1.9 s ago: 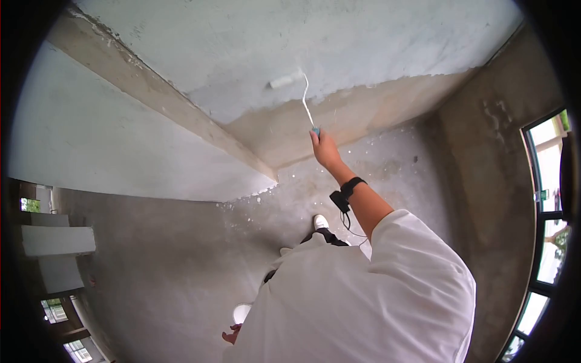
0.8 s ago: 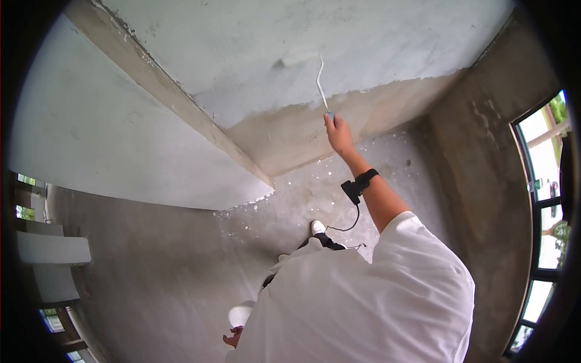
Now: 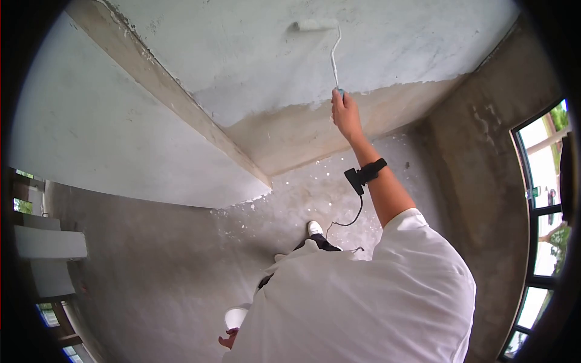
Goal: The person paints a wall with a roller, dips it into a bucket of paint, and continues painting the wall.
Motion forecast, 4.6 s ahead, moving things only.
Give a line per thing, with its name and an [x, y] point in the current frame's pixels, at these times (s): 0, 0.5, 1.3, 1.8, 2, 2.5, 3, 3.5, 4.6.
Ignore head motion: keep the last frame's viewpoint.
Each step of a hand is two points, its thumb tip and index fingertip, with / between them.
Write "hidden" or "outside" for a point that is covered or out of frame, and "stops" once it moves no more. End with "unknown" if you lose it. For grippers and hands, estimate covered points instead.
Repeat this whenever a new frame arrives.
small paint roller with blue handle: [333, 54] [313, 106] [278, 115] [263, 113] [261, 111] [279, 127] [257, 91] [246, 91] [278, 88]
white paint bucket: [236, 318] [239, 317] [238, 319] [239, 318] [240, 319] [236, 322] [241, 317] [245, 316] [247, 324]
left hand: [217, 334]/[225, 331] [218, 336]/[226, 332] [219, 335]/[227, 331] [222, 337]/[229, 332] [223, 336]/[230, 332] [220, 340]/[227, 335] [223, 331]/[230, 327] [229, 328]/[235, 325] [233, 336]/[239, 333]
right hand: [334, 94]/[333, 106] [318, 139]/[323, 148] [288, 148]/[293, 157] [271, 142]/[277, 150] [270, 143]/[277, 150] [292, 153]/[300, 156] [295, 97]/[310, 91] [284, 94]/[304, 88] [306, 98]/[322, 95]

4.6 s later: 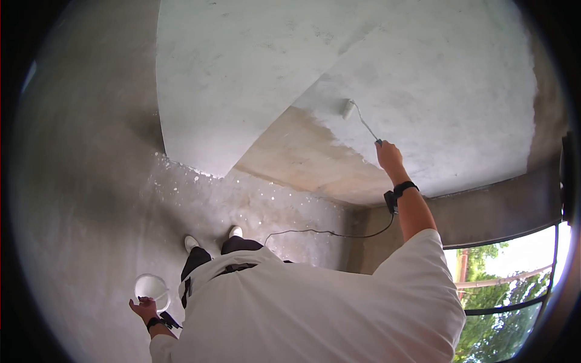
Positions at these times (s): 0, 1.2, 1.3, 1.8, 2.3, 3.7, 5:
small paint roller with blue handle: [361, 120] [351, 124] [341, 122] [342, 129] [334, 128] [339, 94] [341, 132]
white paint bucket: [152, 292] [152, 294] [152, 296] [142, 282] [140, 287] [109, 285] [155, 301]
left hand: [129, 299]/[138, 298] [134, 303]/[142, 302] [133, 302]/[141, 301] [124, 290]/[132, 290] [121, 292]/[129, 293] [80, 288]/[89, 291] [133, 298]/[139, 298]
right hand: [374, 140]/[380, 146] [363, 145]/[371, 149] [356, 144]/[364, 148] [355, 149]/[362, 154] [347, 150]/[354, 154] [332, 127]/[326, 136] [337, 158]/[330, 163]

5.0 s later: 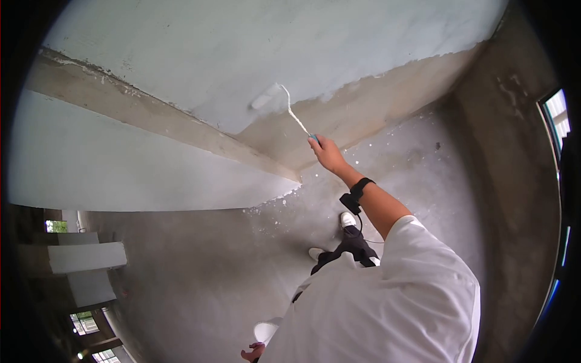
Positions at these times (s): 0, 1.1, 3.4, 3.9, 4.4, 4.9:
small paint roller with blue handle: [290, 109] [356, 13] outside [449, 21] outside hidden
white paint bucket: [266, 332] [270, 326] [350, 295] [414, 307] [449, 295] [442, 298]
left hand: [250, 336]/[251, 336] [264, 322]/[268, 317] [339, 324]/[339, 318] [406, 333]/[411, 322] [437, 327]/[441, 316] [438, 314]/[444, 307]
right hand: [310, 138]/[314, 145] [367, 56]/[364, 71] [478, 9]/[476, 18] [456, 48]/[456, 58] [461, 9]/[458, 17] unknown

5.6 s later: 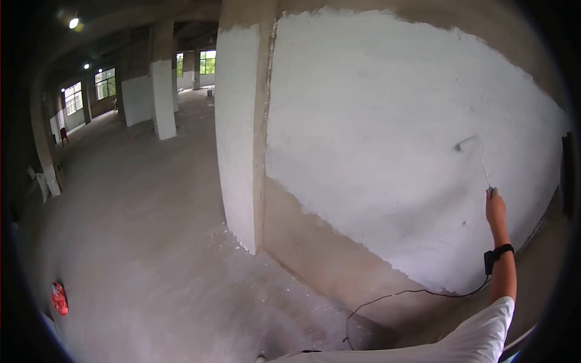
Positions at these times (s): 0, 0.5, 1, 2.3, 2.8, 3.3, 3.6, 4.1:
small paint roller with blue handle: [482, 159] [495, 109] [463, 189] [462, 125] [406, 170] [360, 139] [335, 124] [296, 49]
white paint bucket: hidden hidden hidden [181, 359] [170, 311] [164, 275] [162, 256] [161, 229]
left hand: [179, 351]/[186, 355] [187, 346]/[190, 348] outside [161, 357]/[167, 358] [144, 310]/[156, 313] unknown
right hand: [489, 190]/[493, 195] [501, 133]/[503, 143] [452, 211]/[447, 220] [457, 145]/[454, 157] [393, 191]/[387, 200] unknown

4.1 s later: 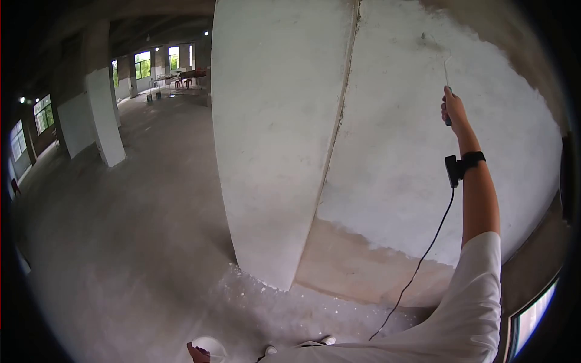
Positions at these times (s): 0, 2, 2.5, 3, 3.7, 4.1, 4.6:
small paint roller with blue handle: [445, 65] hidden hidden outside [414, 359] outside outside
white paint bucket: [209, 349] hidden hidden [220, 340] [291, 335] [356, 354] outside

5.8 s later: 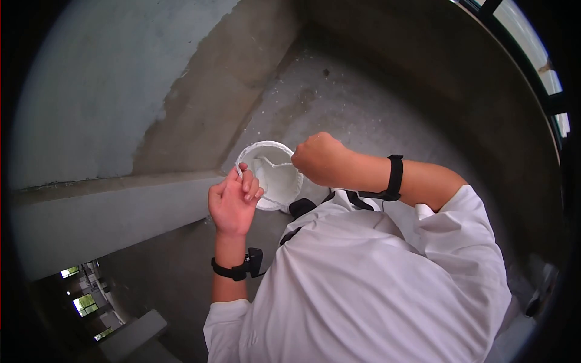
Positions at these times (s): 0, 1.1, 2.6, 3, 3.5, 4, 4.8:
small paint roller with blue handle: [274, 166] [282, 168] [297, 165] [298, 166] [288, 167] [269, 175] [233, 180]
white paint bucket: [270, 175] [270, 176] [261, 184] [260, 182] [245, 194] [216, 206] [180, 198]
left hand: [225, 180]/[245, 169] [225, 181]/[245, 169] [219, 189]/[238, 176] [218, 187]/[236, 176] [210, 192]/[228, 184] [195, 202]/[206, 196] [167, 207]/[178, 200]
right hand: [316, 167]/[316, 166] [333, 168]/[334, 169] [352, 171]/[348, 158] [349, 169]/[346, 158] [337, 167]/[332, 156] [312, 179]/[310, 168] [258, 191]/[264, 181]

